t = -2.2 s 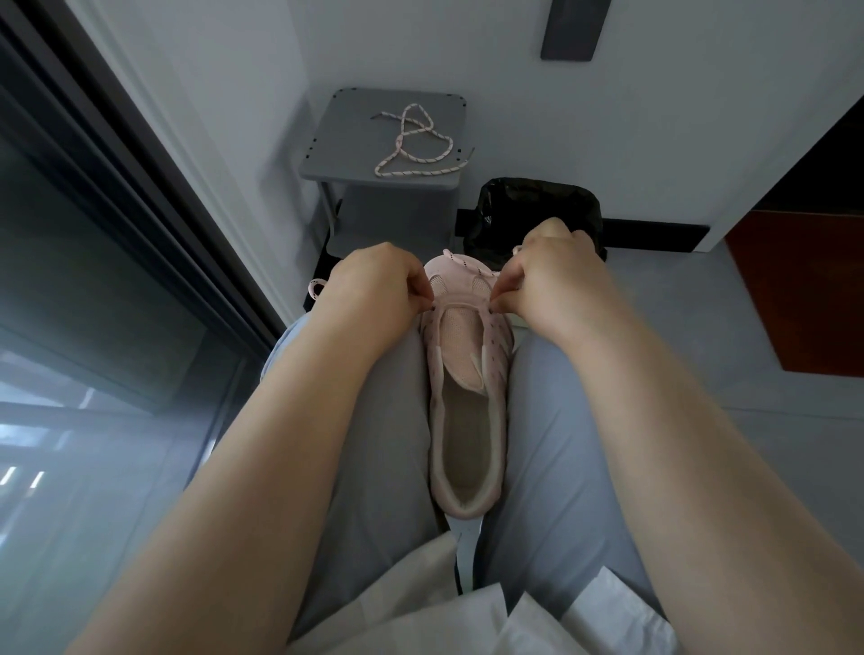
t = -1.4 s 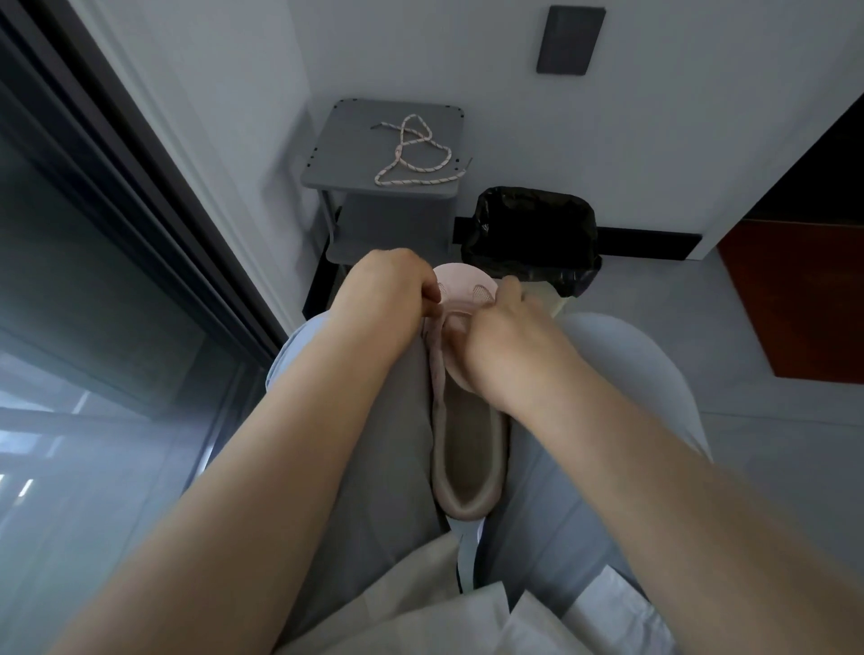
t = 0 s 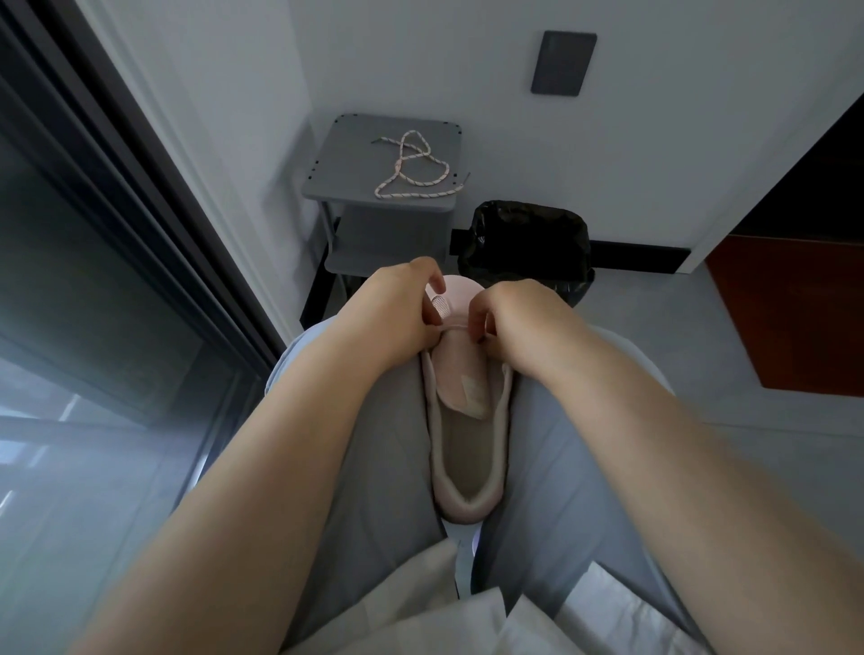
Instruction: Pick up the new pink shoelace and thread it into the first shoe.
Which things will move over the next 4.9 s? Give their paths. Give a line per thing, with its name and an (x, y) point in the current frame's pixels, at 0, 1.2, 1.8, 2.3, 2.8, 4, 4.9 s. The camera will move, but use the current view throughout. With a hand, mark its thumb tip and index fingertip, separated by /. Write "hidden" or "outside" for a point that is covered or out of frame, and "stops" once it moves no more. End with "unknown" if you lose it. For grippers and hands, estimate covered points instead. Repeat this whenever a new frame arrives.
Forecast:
pink patterned shoelace: (456, 328) (446, 335) (441, 326) (438, 323) (439, 319) (531, 219) (508, 253)
left hand: (437, 329)/(442, 293) (446, 321)/(434, 279) (440, 317)/(431, 268) (431, 316)/(433, 316) (435, 310)/(436, 316) (494, 280)/(505, 289) (507, 250)/(529, 213)
right hand: (492, 337)/(474, 340) (440, 342)/(441, 338) (445, 324)/(436, 320) (442, 309)/(442, 334) (449, 330)/(436, 335) (587, 159)/(600, 178) (523, 191)/(514, 201)

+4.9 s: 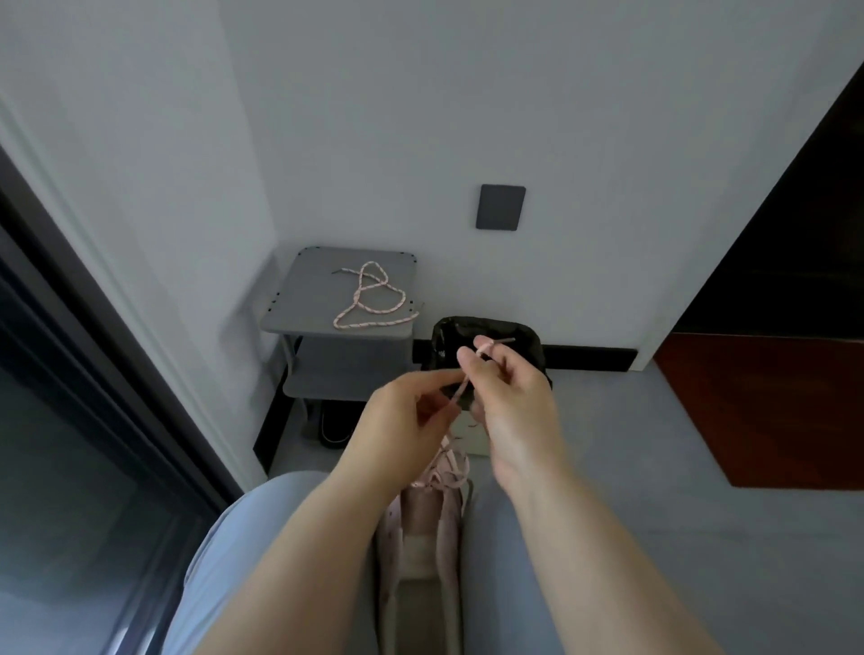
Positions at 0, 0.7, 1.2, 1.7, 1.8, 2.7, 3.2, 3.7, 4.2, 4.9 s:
pink patterned shoelace: (456, 405) (434, 463) (430, 483) (423, 482) (423, 482) (418, 474) (411, 480) (405, 458) (369, 476) (448, 486)
left hand: (455, 401)/(474, 365) (431, 401)/(437, 357) (440, 431)/(463, 434) (426, 422)/(451, 431) (425, 421)/(447, 431) (361, 392)/(389, 402) (336, 427)/(364, 445) (322, 426)/(348, 436) (297, 423)/(325, 429) (324, 533)/(351, 540)
right hand: (465, 348)/(458, 356) (425, 373)/(408, 385) (432, 426)/(441, 426) (435, 420)/(431, 401) (430, 424)/(431, 403) (491, 401)/(494, 410) (474, 380)/(468, 417) (394, 334)/(363, 317) (340, 354)/(329, 365) (560, 387)/(602, 452)

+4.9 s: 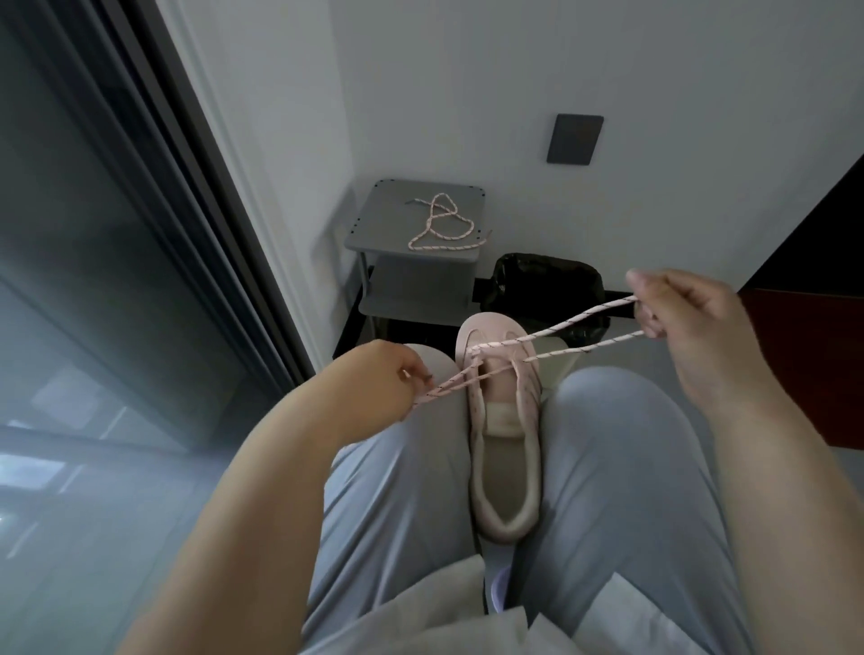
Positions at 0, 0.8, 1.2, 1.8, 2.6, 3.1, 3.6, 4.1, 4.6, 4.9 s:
pink patterned shoelace: (520, 346) (532, 361) (497, 353) (493, 378) (505, 407) (470, 404) (513, 409) (435, 403) (399, 356) (392, 299)
left hand: (417, 375)/(437, 385) (471, 469)/(486, 493) (418, 344)/(437, 360) (455, 390)/(467, 401) (527, 465)/(520, 499) (464, 405)/(468, 437) (529, 492)/(527, 526) (423, 348)/(444, 352) (320, 172)/(372, 137) (256, 47)/outside
right hand: (628, 268)/(661, 322) (607, 293)/(595, 307) (540, 330)/(523, 323) (469, 445)/(461, 443) (537, 397)/(520, 382) (494, 388)/(503, 399) (540, 406)/(515, 371) (481, 418)/(475, 425) (476, 427)/(479, 444) (483, 373)/(470, 378)

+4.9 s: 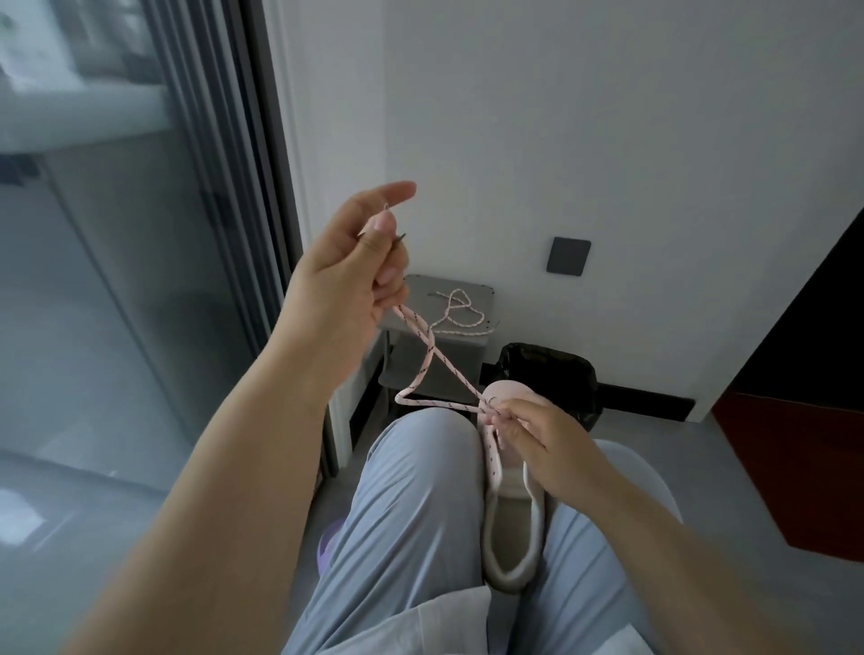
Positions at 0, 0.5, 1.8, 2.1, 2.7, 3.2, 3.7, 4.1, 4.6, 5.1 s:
pink patterned shoelace: (433, 351) (558, 334) (590, 281) (574, 292) (566, 303) (532, 332) (496, 390) (490, 377) (503, 376) (506, 374)
pink sneaker: (513, 479) (513, 479) (513, 479) (513, 479) (513, 479) (513, 471) (520, 475) (520, 474) (527, 467) (527, 467)
left hand: (391, 220)/(420, 194) (552, 220)/(559, 202) (586, 203)/(593, 200) (623, 226)/(624, 222) (601, 195)/(605, 198) (574, 216)/(578, 223) (510, 284)/(518, 305) (492, 261)/(503, 282) (495, 253)/(514, 274) (544, 257)/(556, 282)
right hand: (488, 414)/(478, 420) (537, 273)/(521, 300) (689, 127)/(670, 123) (612, 168)/(584, 180) (564, 351)/(541, 345) (518, 406)/(516, 404) (525, 412)/(528, 412) (535, 410)/(534, 409) (514, 383)/(513, 385) (497, 416)/(489, 410)

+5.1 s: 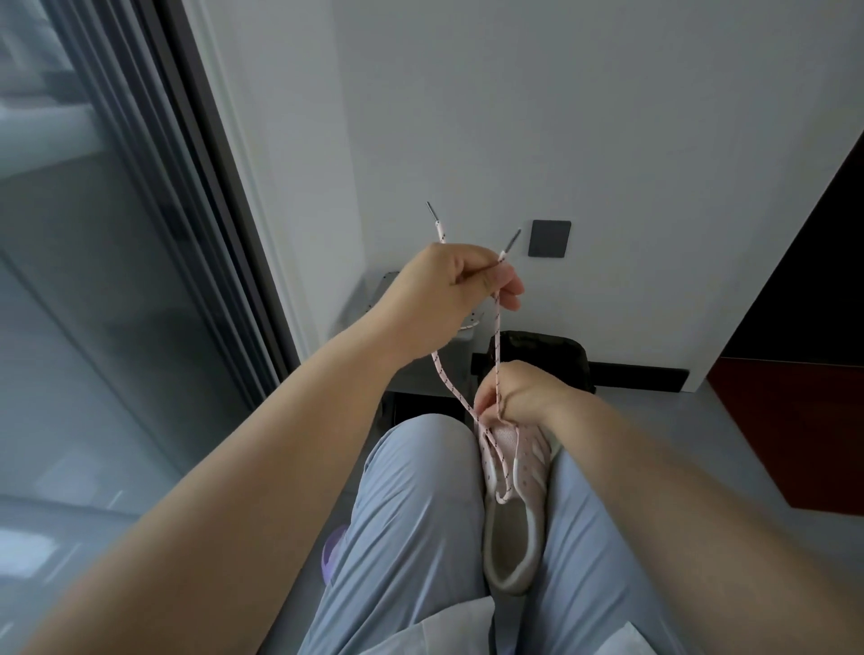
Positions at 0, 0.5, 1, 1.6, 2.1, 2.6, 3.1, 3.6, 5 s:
pink patterned shoelace: (483, 385) (487, 357) (532, 251) (525, 239) (497, 208) (512, 262) (495, 367) (506, 380) (528, 423)
left hand: (506, 266)/(521, 291) (498, 248)/(514, 270) (516, 55)/(540, 86) (503, 1)/(549, 12) outside (406, 127)/(439, 124) (425, 341)/(425, 309) (539, 444)/(529, 436) (453, 409)/(452, 405)
right hand: (483, 424)/(474, 419) (490, 335)/(484, 351) (531, 307)/(515, 309) (527, 126)/(519, 146) (460, 264)/(447, 288) (511, 281)/(508, 315) (518, 362)/(510, 383) (512, 385)/(514, 379) (645, 340)/(629, 338)

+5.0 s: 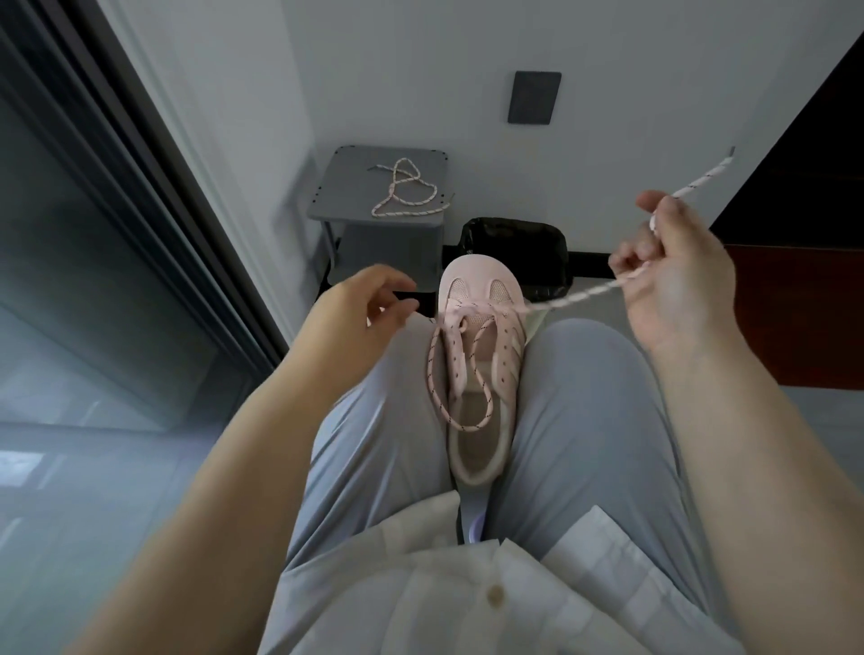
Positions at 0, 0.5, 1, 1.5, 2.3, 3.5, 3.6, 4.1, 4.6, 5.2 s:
pink patterned shoelace: (506, 312) (519, 368) (505, 333) (473, 311) (505, 320) (492, 315) (491, 316) (495, 317) (498, 316) (470, 313)
left hand: (418, 297)/(416, 293) (498, 405)/(459, 348) (453, 359)/(441, 299) (298, 264)/(291, 312) (469, 324)/(484, 311) (479, 336)/(487, 329) (477, 334)/(489, 327) (484, 325)/(480, 327) (487, 320)/(492, 321) (447, 297)/(454, 309)
right hand: (657, 204)/(639, 200) (557, 275)/(548, 283) (535, 337)/(556, 338) (589, 314)/(603, 318) (550, 318)/(542, 318) (520, 328)/(510, 324) (516, 330)/(507, 325) (498, 325)/(502, 305) (499, 317)/(507, 308) (512, 308)/(519, 307)

